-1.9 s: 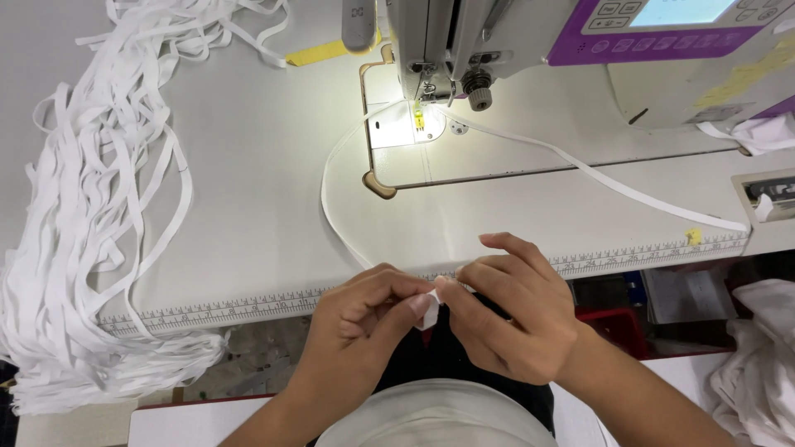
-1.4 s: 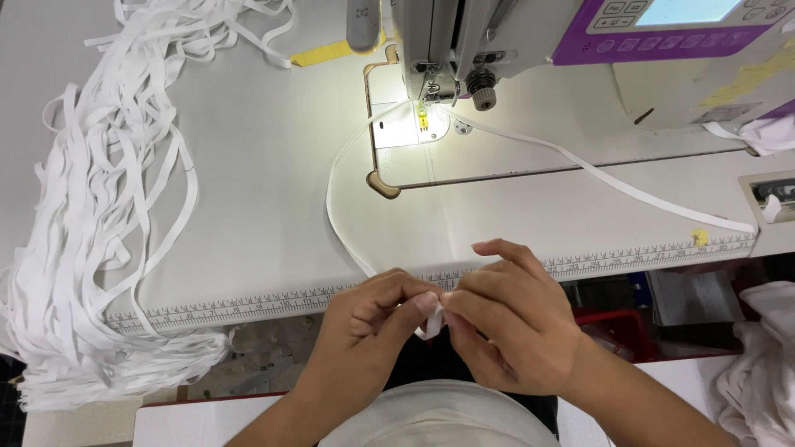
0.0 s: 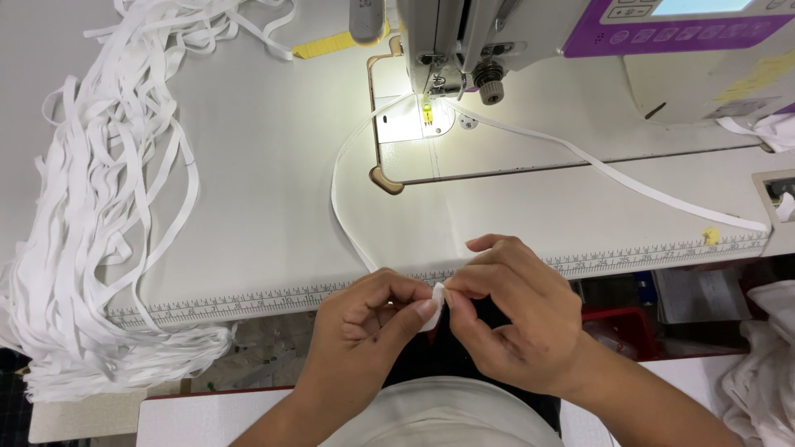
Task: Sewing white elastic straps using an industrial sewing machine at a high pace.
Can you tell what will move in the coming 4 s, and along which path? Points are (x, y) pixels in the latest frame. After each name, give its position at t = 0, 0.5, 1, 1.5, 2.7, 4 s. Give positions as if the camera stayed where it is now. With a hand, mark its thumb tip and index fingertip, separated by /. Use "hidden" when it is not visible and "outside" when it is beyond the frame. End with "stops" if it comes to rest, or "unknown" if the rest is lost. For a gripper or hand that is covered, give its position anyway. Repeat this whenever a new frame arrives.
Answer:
white elastic strap: (461, 109) (459, 112) (470, 108) (477, 106) (524, 121) (423, 198)
left hand: (431, 304)/(431, 312) (420, 301)/(429, 312) (415, 290)/(424, 282) (415, 290)/(415, 292) (417, 136)/(404, 141) (390, 133)/(382, 154)
right hand: (452, 285)/(454, 294) (439, 324)/(436, 308) (432, 286)/(427, 293) (439, 293)/(420, 285) (441, 140)/(425, 119) (479, 183)/(465, 185)

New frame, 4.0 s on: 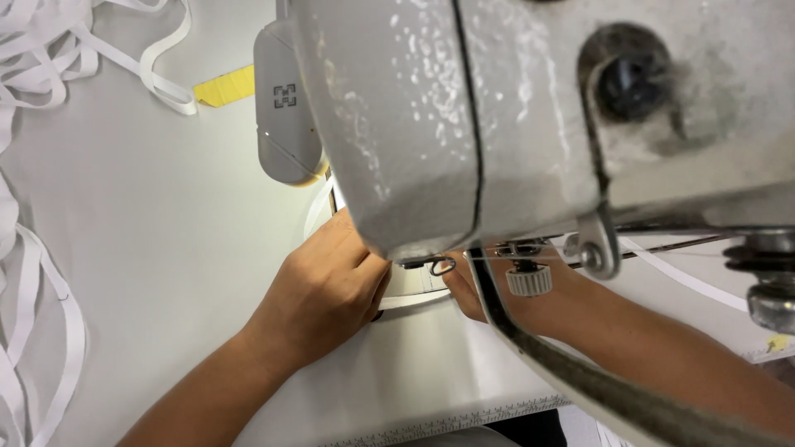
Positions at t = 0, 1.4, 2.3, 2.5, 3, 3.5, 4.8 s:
white elastic strap: (416, 299) (421, 295) (419, 292) (419, 293) (420, 297) (418, 295) (447, 211)
left hand: (364, 244)/(354, 285) (372, 248)/(360, 288) (358, 233)/(370, 270) (363, 233)/(380, 259) (369, 235)/(400, 215) (370, 232)/(379, 232) outside
right hand: (483, 238)/(466, 246) (467, 254)/(486, 278) (459, 245)/(468, 249) (459, 251)/(441, 222) (459, 248)/(431, 219) (463, 276)/(436, 252) (761, 310)/(740, 306)

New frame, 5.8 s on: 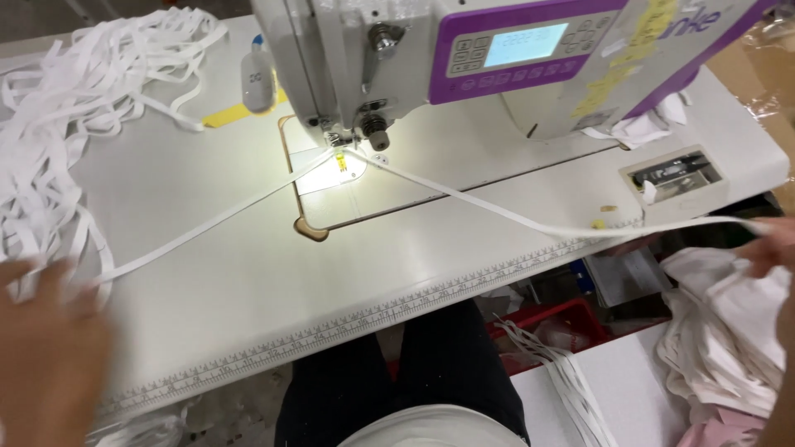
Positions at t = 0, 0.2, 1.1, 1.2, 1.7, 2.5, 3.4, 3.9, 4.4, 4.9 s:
white elastic strap: (369, 161) (320, 157) (330, 161) (329, 161) (332, 160) (325, 163) (327, 159) (325, 156) (354, 160) (256, 192)
left hand: (93, 294)/(70, 265) (451, 322)/(449, 271) (428, 313)/(434, 320) (427, 316)/(432, 325) (431, 326)/(434, 328) (395, 303)/(404, 295) (376, 312)/(377, 320) (375, 310)/(378, 315) (324, 183)/(326, 189) (320, 178)/(317, 183)
right hand: (776, 229)/(754, 227) (560, 316)/(544, 294) (459, 321)/(439, 305) (450, 320)/(441, 306) (448, 318)/(442, 317) (428, 328)/(405, 297) (388, 328)/(382, 319) (393, 312)/(394, 318) (466, 175)/(463, 184) (391, 172)/(366, 168)

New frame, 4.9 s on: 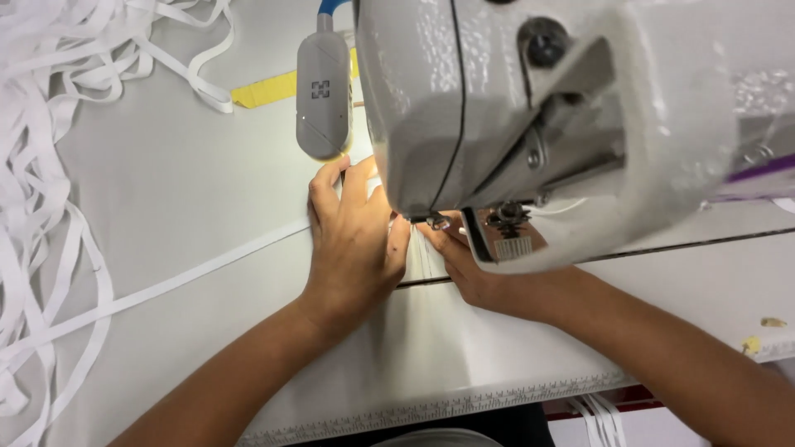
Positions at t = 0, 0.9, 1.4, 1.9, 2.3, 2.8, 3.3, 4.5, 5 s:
white elastic strap: (298, 226) (319, 225) (311, 226) (303, 227) (305, 220) (305, 223) (408, 245) (396, 315) (407, 325)
left hand: (388, 220)/(382, 224) (374, 242)/(386, 267) (369, 232)/(366, 275) (346, 274)/(362, 277) (357, 257)/(387, 250) (387, 227)/(405, 221) (383, 244)/(393, 238) outside outside
right hand: (484, 221)/(450, 207) (475, 236)/(493, 244) (471, 254)/(486, 250) (463, 244)/(486, 254) (462, 253)/(485, 264) (450, 243)/(467, 254) (454, 302)/(427, 281) outside outside

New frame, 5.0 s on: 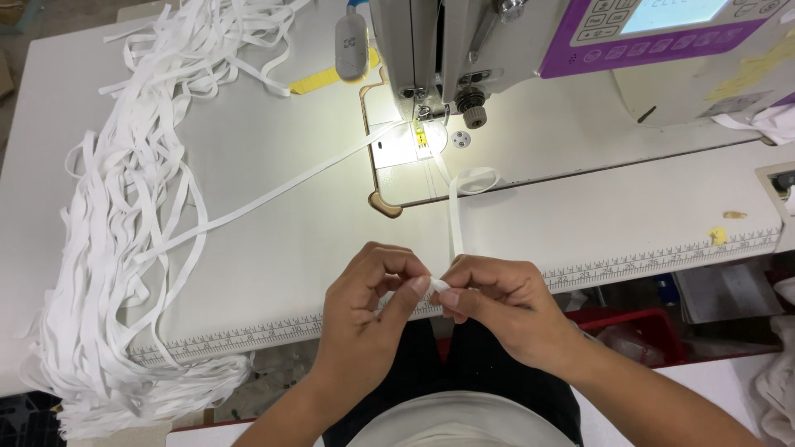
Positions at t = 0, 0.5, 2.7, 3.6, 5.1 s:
white elastic strap: (391, 128) (396, 127) (372, 121) (365, 116) (355, 108)
left hand: (421, 277)/(424, 282) (437, 304)/(438, 293) (380, 220)/(381, 209) (352, 181)/(357, 190) (343, 176)/(342, 182)
right hand: (443, 295)/(439, 307) (462, 291)/(450, 290) (744, 141)/(735, 137) (371, 173)/(368, 177) (372, 174)/(382, 215)

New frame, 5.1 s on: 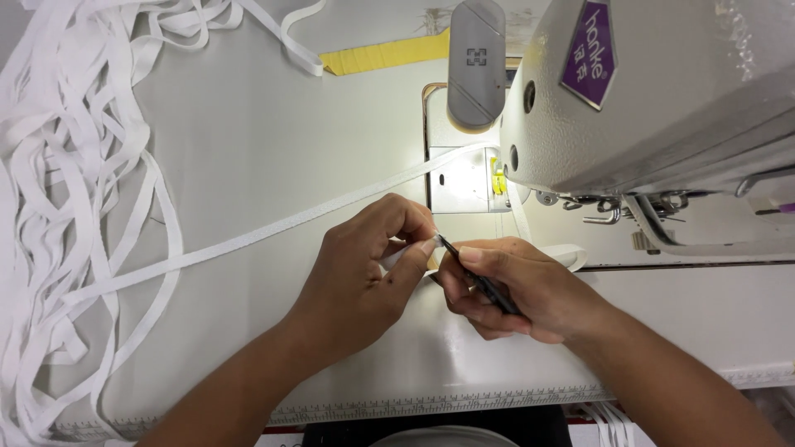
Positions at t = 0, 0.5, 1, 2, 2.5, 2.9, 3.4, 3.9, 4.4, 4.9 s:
white elastic strap: (460, 151) (461, 151) (462, 153) (469, 151) (472, 150) stops
black thread snips: (479, 279) (481, 282) (506, 272) (510, 270) (504, 252) (495, 303) (474, 282) stops
left hand: (422, 246)/(422, 258) (421, 244)/(420, 257) (438, 263)/(437, 270) (449, 257)/(444, 257) (457, 252)/(453, 255) (436, 236)/(432, 243) (437, 231)/(435, 243) (438, 231)/(438, 244) stops
right hand: (462, 249)/(460, 300) (458, 257)/(467, 304) (462, 254)/(459, 266) (468, 252)/(466, 262) (461, 243)/(462, 256) (478, 262)/(457, 288) (457, 250)/(454, 292) (458, 246)/(460, 288) (461, 245)/(465, 291) (459, 245)/(466, 291)

